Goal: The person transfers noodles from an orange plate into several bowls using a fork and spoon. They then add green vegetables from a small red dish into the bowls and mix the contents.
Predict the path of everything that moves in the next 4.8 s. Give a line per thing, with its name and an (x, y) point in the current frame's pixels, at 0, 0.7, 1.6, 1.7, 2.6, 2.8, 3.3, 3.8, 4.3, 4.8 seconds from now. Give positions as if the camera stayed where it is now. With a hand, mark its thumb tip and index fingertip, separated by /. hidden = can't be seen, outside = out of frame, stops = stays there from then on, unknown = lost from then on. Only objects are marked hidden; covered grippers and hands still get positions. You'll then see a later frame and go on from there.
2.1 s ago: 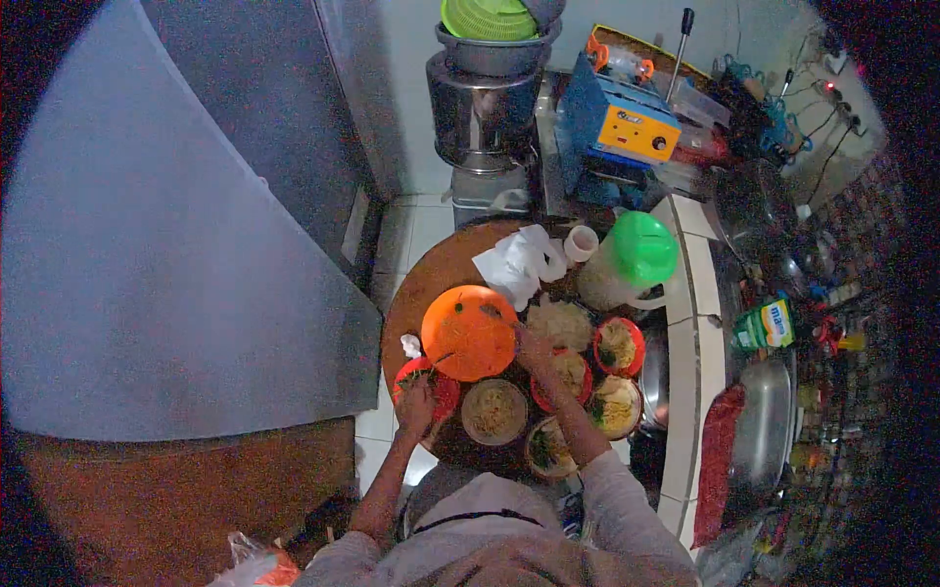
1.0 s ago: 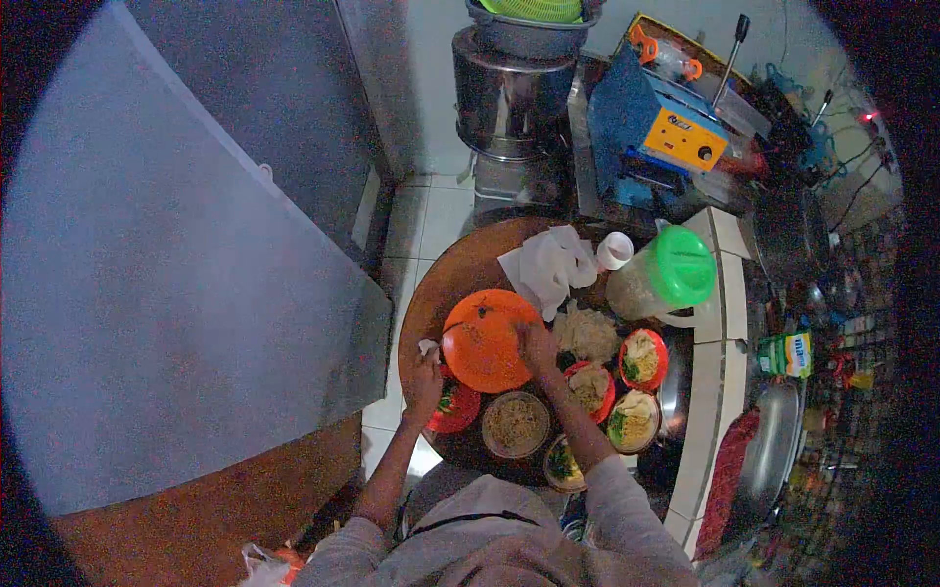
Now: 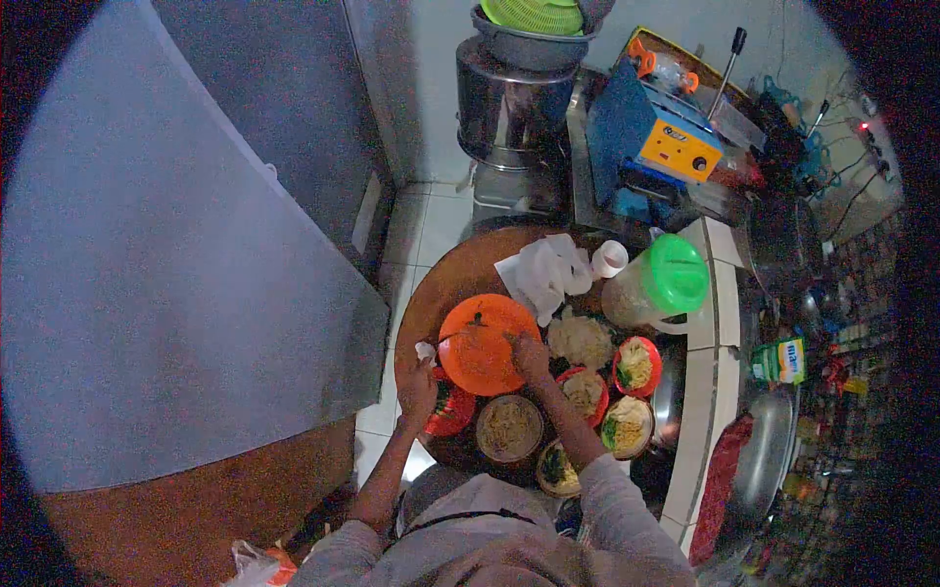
metal fork: (446, 336) (449, 348) (456, 359) (455, 356) (450, 365) (452, 367) (451, 373) (455, 375) (463, 378) (465, 379)
metal spoon: (508, 336) (518, 336) (533, 337) (533, 339) (508, 366) (518, 360) (509, 374) (497, 373) stops
small clump of noodles: (495, 345) (504, 346) (509, 352) (507, 351) (492, 365) (486, 369) (484, 371) (474, 372) stops
left hand: (431, 370)/(427, 355) (441, 370)/(433, 351) (444, 387)/(443, 371) (443, 384)/(442, 369) (440, 391)/(441, 375) (440, 392)/(440, 377) (439, 401)/(436, 385) (447, 404)/(445, 387) (450, 403)/(452, 391) (454, 401)/(455, 392)
right hand: (513, 348)/(508, 334) (522, 348)/(514, 333) (536, 346)/(538, 324) (530, 355)/(531, 334) (530, 383)/(529, 370) (535, 381)/(536, 370) (528, 392)/(528, 381) (517, 395)/(514, 379) stops

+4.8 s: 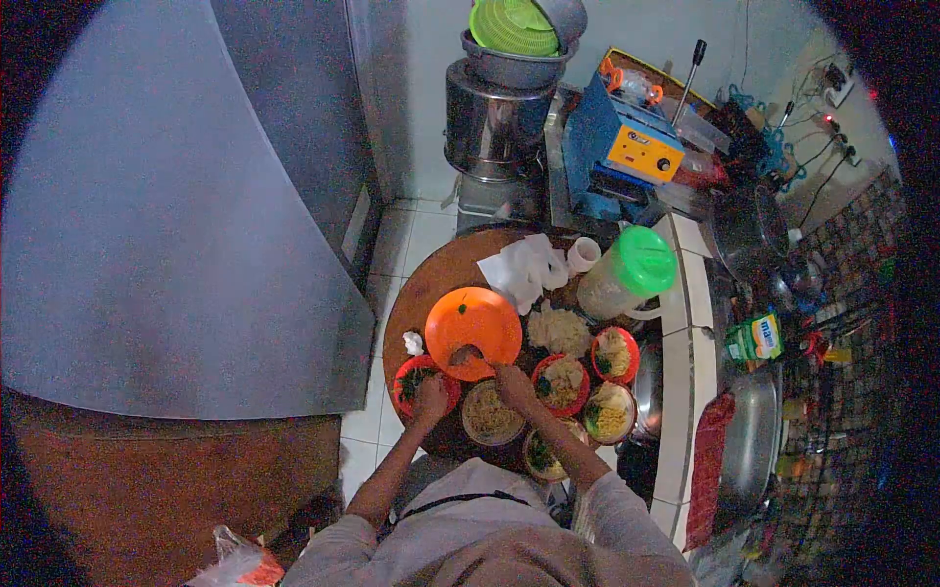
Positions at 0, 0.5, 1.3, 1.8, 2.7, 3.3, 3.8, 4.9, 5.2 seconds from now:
metal fork: (451, 364) (437, 354) (435, 354) (430, 357) (439, 356) (444, 361) (459, 353) (476, 418) (475, 413)
metal spoon: (479, 358) (477, 342) (488, 346) (486, 355) (485, 359) (472, 364) (494, 354) (516, 425) (520, 427)
small clump of noodles: (458, 357) (461, 356) (461, 356) (466, 360) (466, 359) (460, 360) (481, 352) (498, 421) hidden
left hand: (441, 385)/(441, 377) (425, 377)/(425, 368) (421, 375)/(421, 364) (418, 382)/(417, 371) (430, 383)/(427, 371) (430, 384)/(430, 367) (440, 376)/(441, 365) (456, 437)/(459, 425) (456, 434)/(456, 421)
right hand: (499, 380)/(494, 364) (498, 355)/(495, 344) (508, 360)/(497, 346) (507, 362)/(495, 352) (502, 368)/(504, 360) (491, 370)/(492, 364) (515, 368)/(516, 362) (535, 437)/(535, 432) (534, 443)/(533, 435)

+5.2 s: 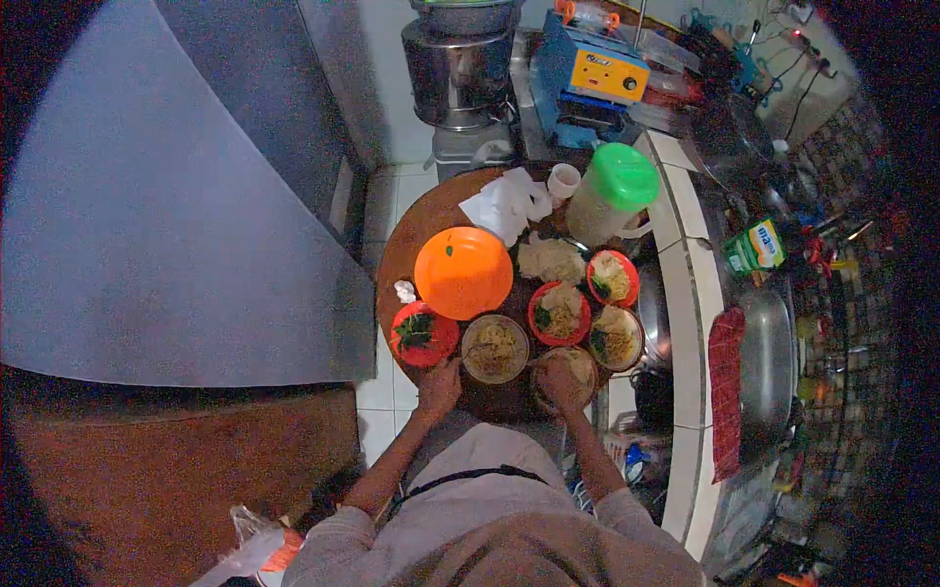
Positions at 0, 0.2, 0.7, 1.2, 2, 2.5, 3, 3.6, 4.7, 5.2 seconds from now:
metal fork: (473, 349) (475, 349) (477, 361) (478, 360) (454, 336) (421, 297) (423, 291) (429, 292) stops
metal spoon: (521, 360) (520, 359) (510, 355) (511, 356) (513, 315) (476, 292) (469, 294) (480, 280) (464, 307) (477, 291)
left hand: (456, 373)/(455, 361) (459, 370)/(458, 358) (464, 378)/(465, 368) (464, 379)/(464, 369) (444, 355)/(442, 344) (409, 324)/(408, 318) (411, 310)/(410, 310) (418, 306)/(419, 307) (418, 315)/(415, 311) (417, 322)/(415, 318)
right hand: (538, 374)/(536, 366) (537, 371)/(537, 362) (541, 371)/(545, 364) (539, 367)/(538, 360) (535, 321)/(531, 308) (501, 293)/(504, 294) (487, 307)/(491, 300) (500, 289)/(501, 286) (493, 307)/(490, 307) (511, 296)/(505, 299)

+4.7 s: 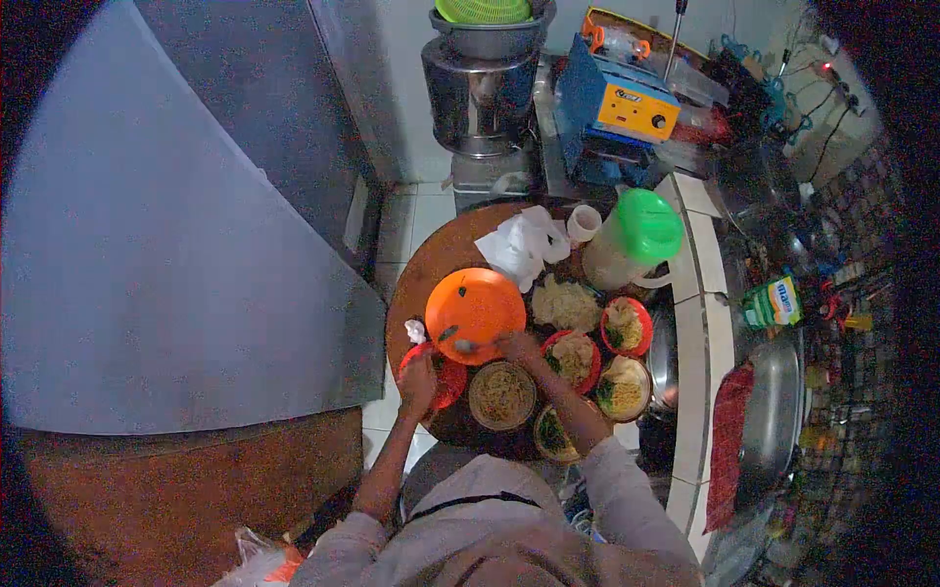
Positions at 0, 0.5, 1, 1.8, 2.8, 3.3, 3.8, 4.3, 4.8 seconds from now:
metal fork: (441, 339) (440, 346) (456, 378) (466, 401) (491, 403) stops
metal spoon: (474, 346) (488, 333) (517, 390) (511, 398) (519, 398) (519, 405) stops
left hand: (427, 361)/(424, 356) (426, 370)/(424, 364) (446, 393)/(445, 387) (447, 421)/(446, 418) (473, 417)/(472, 410) (470, 417)/(465, 418) (470, 409)/(469, 405) (477, 421)/(468, 405) (469, 413)/(470, 404)
right hand: (504, 348)/(501, 347) (523, 342)/(516, 343) (535, 401)/(535, 392) (534, 417)/(541, 407) (544, 408)/(536, 407) (533, 427)/(533, 415) (539, 414)/(531, 416) (537, 421)/(531, 425) (541, 417)/(538, 419)

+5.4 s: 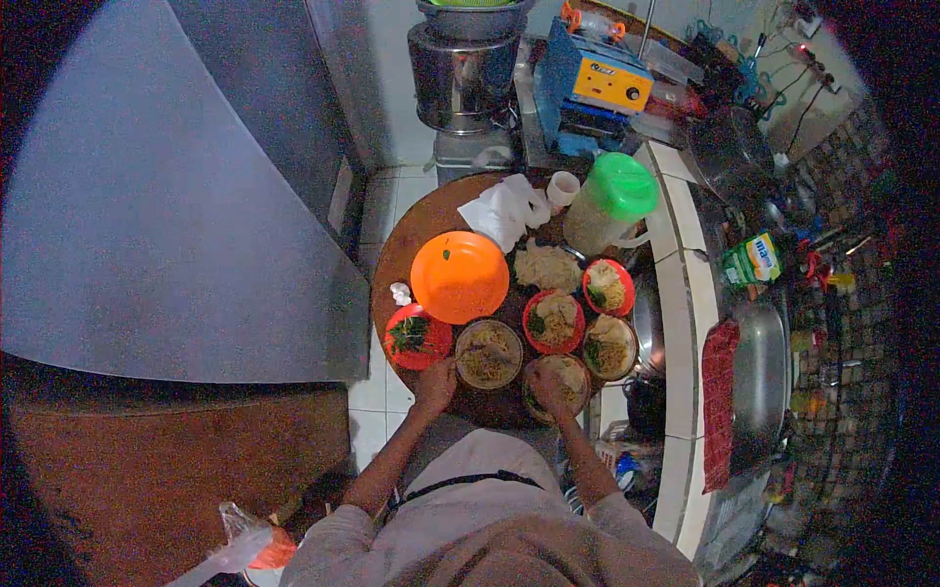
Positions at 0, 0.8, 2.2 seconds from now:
left hand: (453, 367)/(453, 365) (437, 360)/(434, 354) (437, 353)/(435, 351)

